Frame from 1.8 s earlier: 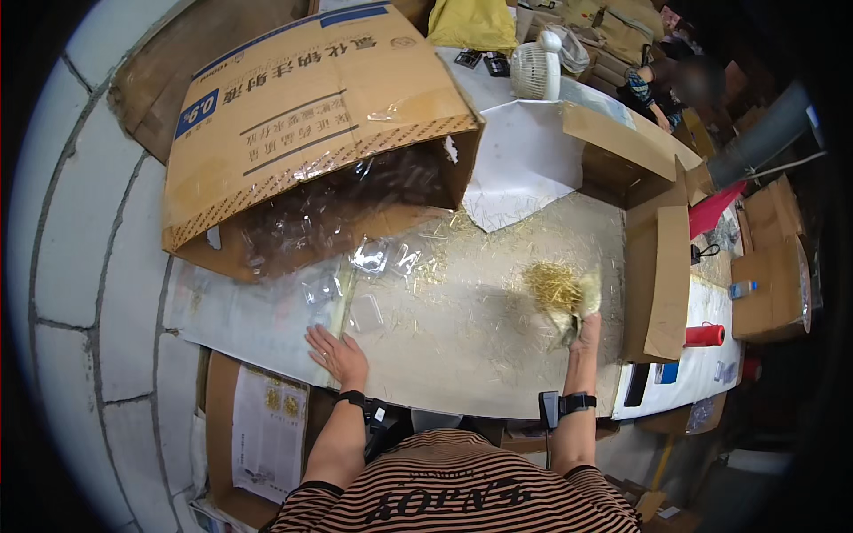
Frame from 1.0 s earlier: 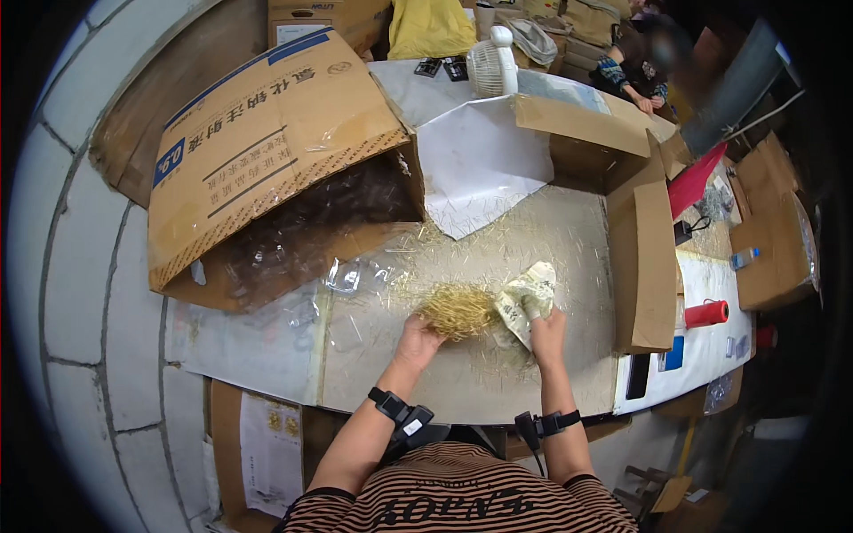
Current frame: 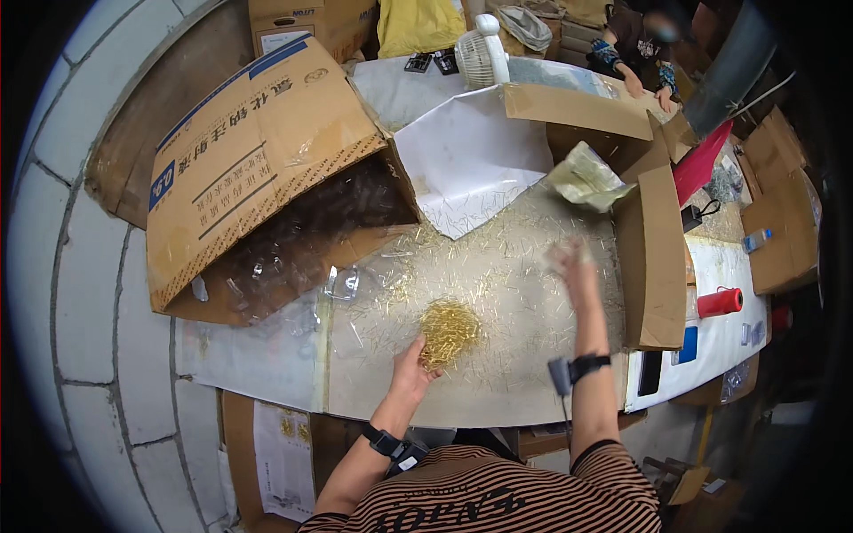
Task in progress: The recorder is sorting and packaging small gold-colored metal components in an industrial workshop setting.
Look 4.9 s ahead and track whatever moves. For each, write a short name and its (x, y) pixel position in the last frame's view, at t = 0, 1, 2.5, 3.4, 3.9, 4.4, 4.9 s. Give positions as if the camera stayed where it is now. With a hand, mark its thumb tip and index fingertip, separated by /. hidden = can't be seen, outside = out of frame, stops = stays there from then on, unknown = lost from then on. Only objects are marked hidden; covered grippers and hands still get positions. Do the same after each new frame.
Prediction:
tangled clump of gold metal clips: (448, 332) (540, 303) (548, 264) (479, 295) (414, 319) (513, 265) (536, 264)
left hand: (419, 333)/(431, 333) (362, 349)/(339, 330) (390, 369)/(371, 345) (300, 377)/(280, 378) unknown
right hand: (583, 241)/(567, 237) (555, 305)/(549, 300) (566, 286)/(561, 278) (477, 311)/(476, 293) (429, 332)/(428, 319) (526, 280)/(528, 272) (556, 274)/(552, 271)

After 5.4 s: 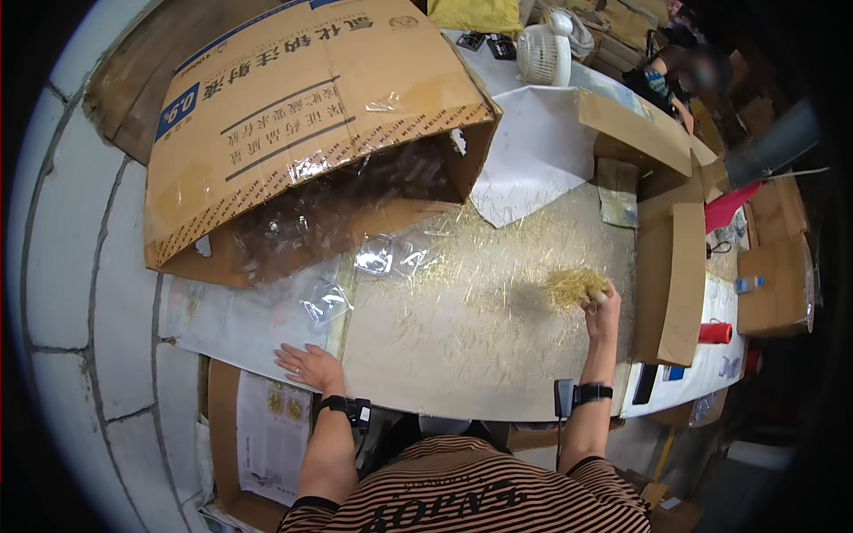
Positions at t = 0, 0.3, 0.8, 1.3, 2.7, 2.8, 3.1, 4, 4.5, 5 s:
tangled clump of gold metal clips: (574, 286) (559, 269) (539, 269) (519, 287) (551, 272) (553, 269) (566, 250) (540, 241) (562, 233) (558, 223)
right hand: (591, 285)/(589, 275) (574, 287)/(568, 286) (559, 279)/(549, 274) (530, 304)/(522, 293) (555, 295)/(551, 291) (559, 292)/(555, 289) (565, 282)/(561, 279) (540, 271)/(540, 265) (565, 259)/(566, 252) (563, 247)/(564, 243)

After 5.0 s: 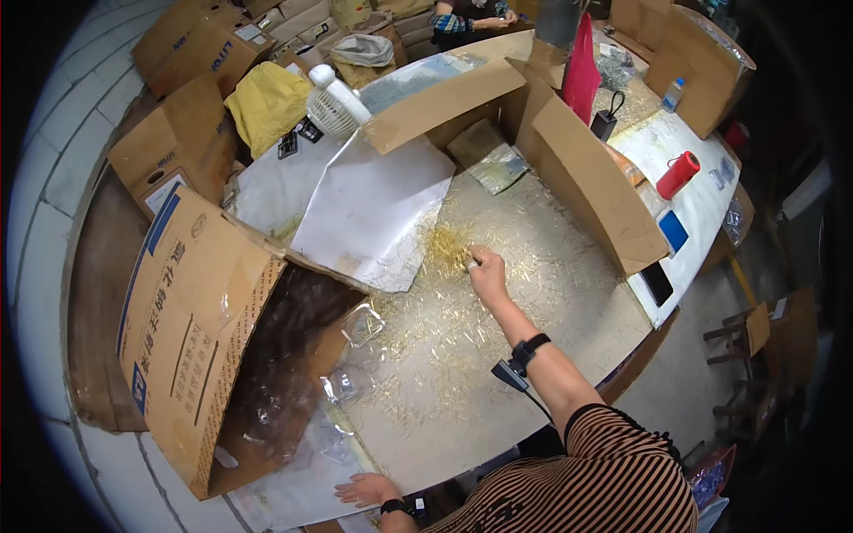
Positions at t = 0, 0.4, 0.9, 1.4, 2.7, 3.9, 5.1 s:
tangled clump of gold metal clips: (446, 244) (466, 218) (474, 219) (489, 219) (466, 337) hidden (542, 335)
left hand: (351, 481)/(336, 490) (352, 486)/(334, 492) (352, 478)/(336, 490) (349, 479)/(334, 491) (393, 445)/(395, 434) (448, 349)/(444, 336) (427, 453)/(427, 445)
right hand: (467, 258)/(466, 253) (478, 235)/(478, 232) (487, 225)/(482, 222) (491, 239)/(486, 233) (475, 353)/(468, 354) (604, 325)/(622, 309) (563, 323)/(534, 317)

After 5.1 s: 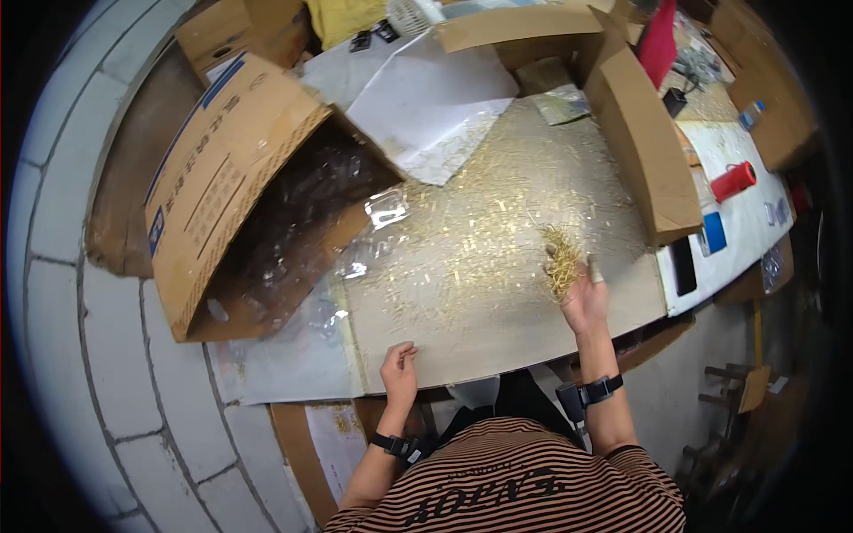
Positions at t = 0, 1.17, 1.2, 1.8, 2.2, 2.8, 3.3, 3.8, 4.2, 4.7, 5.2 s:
tangled clump of gold metal clips: (561, 263) (631, 183) (628, 185) (605, 179) (613, 171) (570, 193) (405, 303) (400, 309) (385, 296) (396, 284) (410, 296)
left hand: (412, 352)/(415, 345) (369, 352)/(357, 339) (365, 354)/(350, 343) (389, 336)/(365, 326) (391, 334)/(368, 322) (395, 330)/(371, 319) (386, 348)/(370, 335) (384, 309)/(379, 300) (366, 290)/(364, 288) (377, 288)/(372, 281) (381, 294)/(375, 288)
right hand: (585, 257)/(559, 242) (628, 205)/(627, 190) (629, 205)/(629, 190) (618, 177)/(615, 171) (635, 173)/(620, 162) (587, 191)/(558, 171) (426, 305)/(426, 289) (412, 308)/(414, 301) (402, 284)/(405, 283) (418, 284)/(419, 283) (436, 289)/(439, 290)

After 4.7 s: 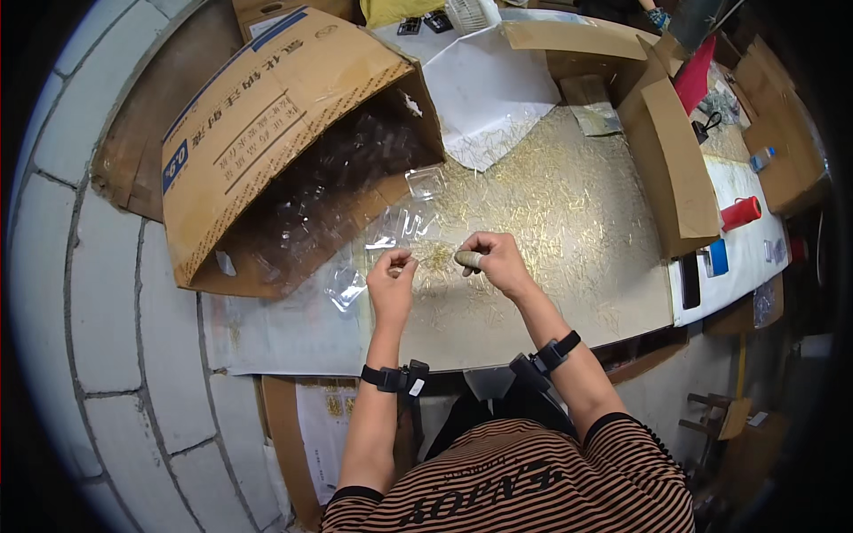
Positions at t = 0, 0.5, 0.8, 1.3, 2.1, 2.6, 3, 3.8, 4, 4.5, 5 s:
tangled clump of gold metal clips: (435, 260) (448, 273) (456, 289) (471, 306) hidden hidden hidden hidden hidden hidden hidden
left hand: (413, 261)/(409, 254) (418, 267)/(413, 260) (424, 277)/(417, 270) (446, 312)/(443, 304) (437, 300)/(434, 303) (442, 305)/(441, 296) (429, 286)/(428, 276) (606, 370)/(600, 357) (662, 391)/(659, 378) (702, 366)/(698, 363) (742, 434)/(740, 430)
right hand: (459, 261)/(460, 261) (476, 268)/(479, 270) (485, 285)/(487, 286) (517, 311)/(516, 294) (601, 312)/(620, 291) (628, 280)/(640, 269) (612, 429)/(618, 421) (646, 500)/(647, 487) (688, 530)/(701, 505) (708, 526)/(726, 499) (663, 505)/(658, 506)

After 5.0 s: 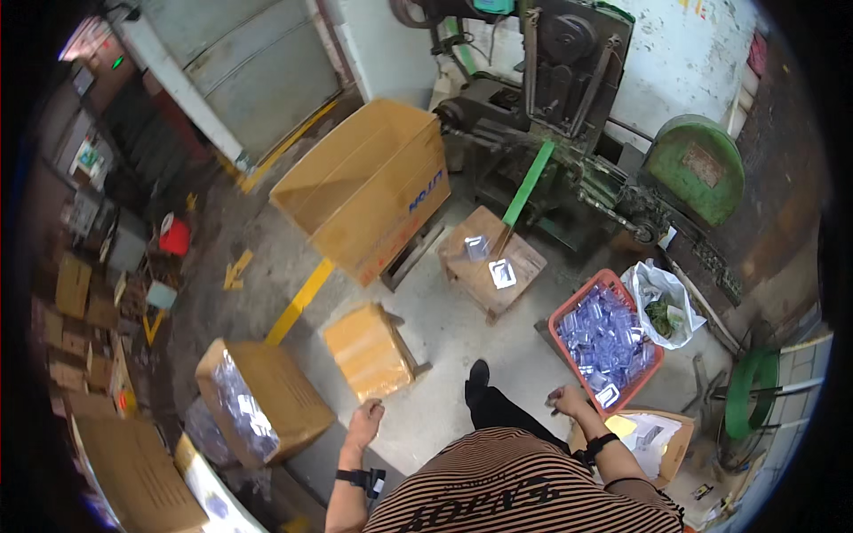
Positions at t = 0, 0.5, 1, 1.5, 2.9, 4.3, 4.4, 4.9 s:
small clear plastic box: hidden hidden hidden hidden (459, 273) (493, 267) (492, 265) (494, 259)
short stack of green clips: hidden hidden hidden hidden hidden (505, 237) (498, 254) (496, 252)
left hand: (379, 413)/(376, 408) (381, 325)/(379, 324) (430, 275)/(433, 275) (432, 286)/(435, 288) (460, 255)/(470, 274) (489, 246)/(502, 263) (489, 243)/(503, 258) (488, 240)/(502, 252)
right hand: (545, 402)/(548, 396) (512, 298)/(517, 288) (509, 293)/(515, 284) (532, 294)/(534, 298) (520, 215)/(520, 212) (524, 231)/(521, 224) (520, 239)/(517, 233) (512, 246)/(508, 238)

